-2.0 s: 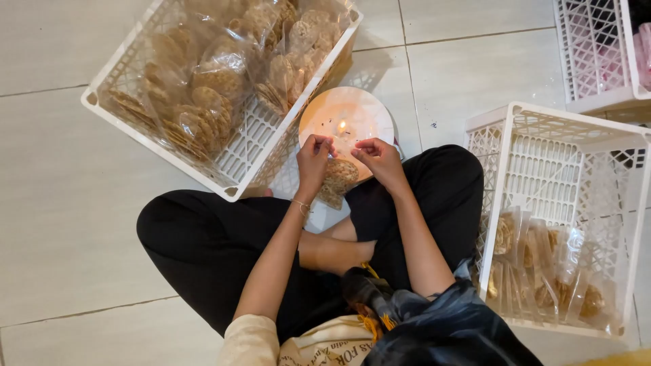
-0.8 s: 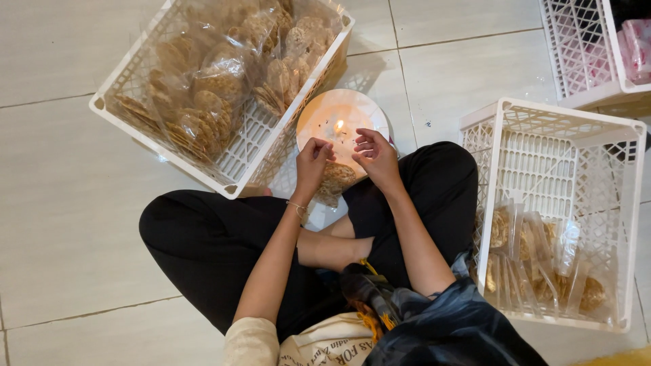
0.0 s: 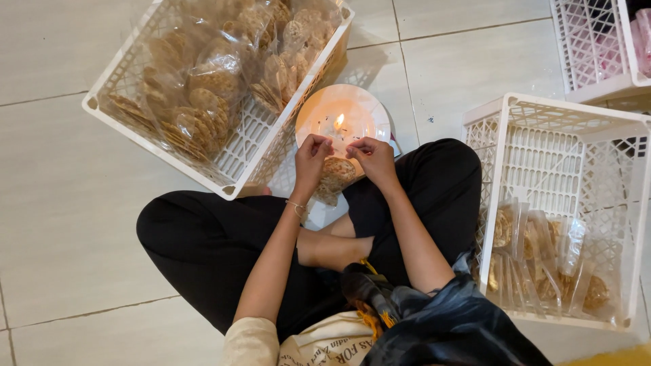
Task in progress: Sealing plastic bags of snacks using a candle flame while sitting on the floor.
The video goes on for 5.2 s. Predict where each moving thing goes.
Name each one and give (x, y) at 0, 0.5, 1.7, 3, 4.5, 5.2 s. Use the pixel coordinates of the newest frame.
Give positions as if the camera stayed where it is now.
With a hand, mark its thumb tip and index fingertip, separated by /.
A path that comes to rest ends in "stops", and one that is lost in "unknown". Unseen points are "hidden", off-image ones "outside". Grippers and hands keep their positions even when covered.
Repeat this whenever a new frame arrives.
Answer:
right hand: (346, 151)/(347, 147) (347, 143)/(348, 141) (360, 134)/(358, 140) (366, 137)/(362, 143) (347, 152)/(353, 137) (349, 146)/(352, 130)

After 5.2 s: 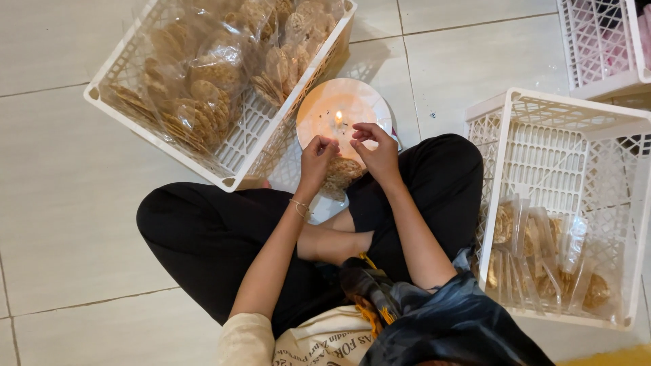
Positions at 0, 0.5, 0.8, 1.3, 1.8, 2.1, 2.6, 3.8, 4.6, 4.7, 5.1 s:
left hand: (338, 140)/(335, 145) (325, 132)/(324, 137) (324, 129)/(324, 134) (327, 127)/(327, 131) (329, 130)/(330, 133) (331, 130)/(331, 133) (332, 131)/(333, 136) (346, 153)/(343, 155) (345, 155)/(343, 158) (344, 154)/(341, 156) (341, 150)/(338, 152)
right hand: (349, 142)/(352, 127) (351, 138)/(353, 141) (353, 134)/(354, 139) (356, 131)/(356, 137) (358, 133)/(357, 138) (359, 135)/(358, 140) (362, 137)/(360, 142) (349, 155)/(349, 143) (347, 157)/(354, 139) (349, 157)/(351, 141) (349, 154)/(350, 152)

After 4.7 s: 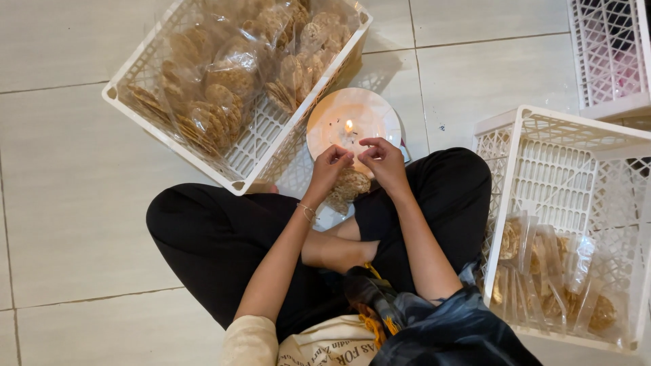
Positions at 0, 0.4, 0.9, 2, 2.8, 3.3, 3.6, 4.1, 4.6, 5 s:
clear bag of round crackers: (350, 185) (349, 181) (344, 176) (347, 172) (347, 170) (347, 170) (346, 176) (345, 183) (346, 193) (347, 195)
left hand: (353, 154)/(350, 156) (351, 150)/(348, 152) (342, 140)/(341, 143) (342, 135)/(343, 137) (344, 132)/(345, 136) (346, 134)/(346, 138) (348, 138)/(348, 140) (354, 150)/(353, 152) (355, 161)/(353, 161) (353, 164)/(353, 165)
right hand: (358, 158)/(361, 142) (357, 155)/(359, 152) (358, 149)/(359, 151) (362, 139)/(362, 143) (364, 138)/(363, 142) (366, 141)/(364, 145) (366, 148)/(365, 150) (355, 153)/(360, 148) (355, 158)/(367, 134) (356, 159)/(364, 141)

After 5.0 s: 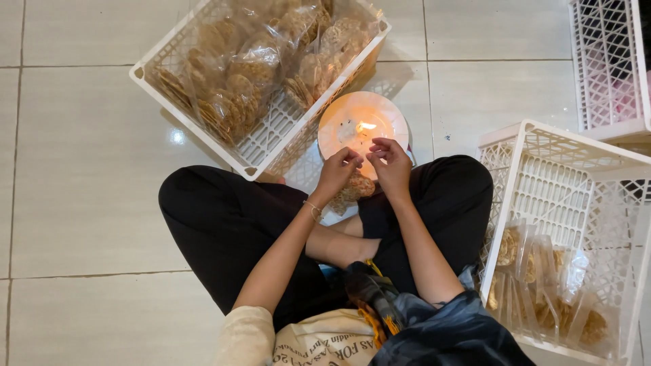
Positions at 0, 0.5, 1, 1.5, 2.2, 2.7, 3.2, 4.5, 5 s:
clear bag of round crackers: (354, 189) (354, 189) (354, 181) (349, 175) (346, 179) (356, 174) (396, 190) (579, 253) (588, 257)
left hand: (362, 160)/(361, 162) (361, 161)/(362, 162) (359, 152)/(358, 155) (350, 145)/(350, 148) (352, 134)/(352, 138) (350, 169)/(340, 162) (367, 186)/(376, 171) (362, 161)/(365, 154) (333, 153)/(336, 145)
right hand: (365, 155)/(374, 138) (360, 157)/(365, 142) (360, 153)/(364, 150) (362, 155)/(364, 157) (357, 167)/(361, 162) (375, 173)/(371, 162) (418, 195)/(419, 164) (573, 258)/(592, 243) (609, 243)/(642, 226)

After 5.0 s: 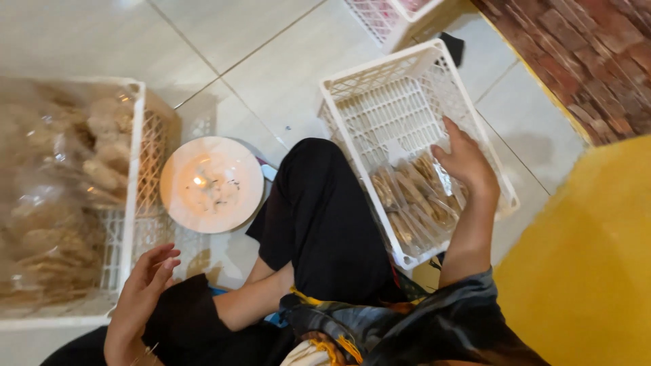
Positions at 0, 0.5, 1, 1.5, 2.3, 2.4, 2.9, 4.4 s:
clear bag of round crackers: (102, 188) (102, 188) (102, 188) (112, 212) (106, 266) (134, 274) (188, 270) (186, 271)
left hand: (170, 263)/(173, 247) outside (1, 351)/outside (21, 349)/(15, 343) (70, 323)/(8, 307) (140, 302)/(94, 272) (195, 291)/(176, 263) (143, 281)/(135, 270)
right hand: (437, 152)/(447, 120) (262, 197)/(258, 158) (74, 325)/(56, 309) (106, 255)/(95, 227) (64, 273)/(42, 249) (99, 279)/(79, 256) (154, 274)/(136, 238) (194, 262)/(176, 245)

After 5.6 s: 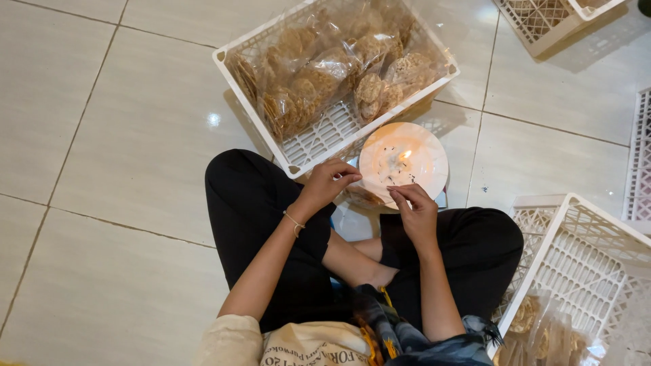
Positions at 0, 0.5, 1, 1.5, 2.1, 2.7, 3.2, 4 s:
left hand: (359, 179)/(360, 174) (369, 183)/(371, 168) (373, 182)/(368, 186) (370, 182)/(365, 189) (370, 183)/(365, 192) (360, 186)/(360, 196) (369, 193)/(365, 193) (370, 185)/(367, 186)
right hand: (391, 192)/(390, 187) (388, 192)/(386, 189) (385, 186)/(385, 182) (386, 184)/(385, 178) (386, 185)/(382, 180) (372, 192)/(370, 187) (378, 190)/(376, 190) (383, 183)/(380, 181)

